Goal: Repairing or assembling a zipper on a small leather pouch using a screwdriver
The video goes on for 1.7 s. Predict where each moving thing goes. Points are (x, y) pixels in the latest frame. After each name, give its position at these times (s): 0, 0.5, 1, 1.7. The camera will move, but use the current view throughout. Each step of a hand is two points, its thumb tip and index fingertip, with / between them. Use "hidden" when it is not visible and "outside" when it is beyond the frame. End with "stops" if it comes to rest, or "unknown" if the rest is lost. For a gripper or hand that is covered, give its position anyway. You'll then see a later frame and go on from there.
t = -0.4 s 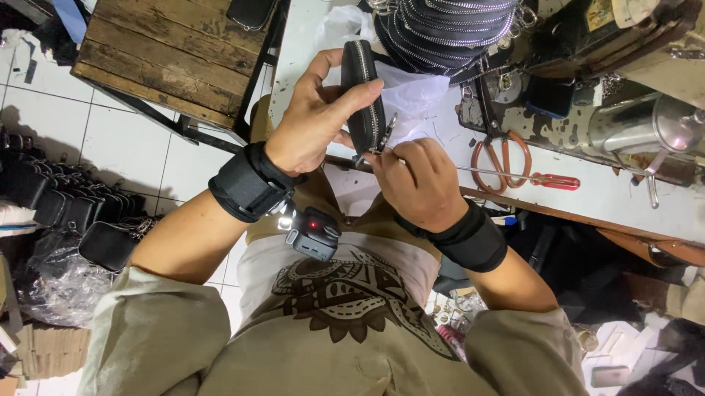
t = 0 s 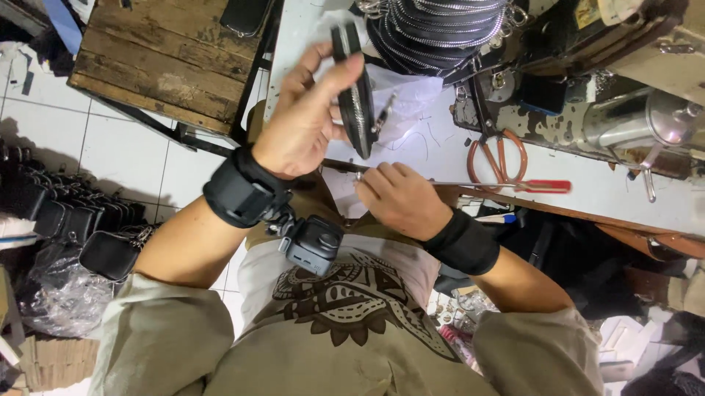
small black leather zipper pouch: (354, 90) (366, 104) (361, 107) (369, 111)
red-handled screwdriver: (509, 186) (588, 179) (579, 179) hidden
left hand: (354, 68)/(355, 50) (378, 123)/(376, 42) (375, 126)/(374, 47) (368, 168)/(373, 89)
right hand: (362, 181)/(369, 187) (437, 145)/(453, 149) (447, 141)/(454, 149) (516, 121)/(511, 115)

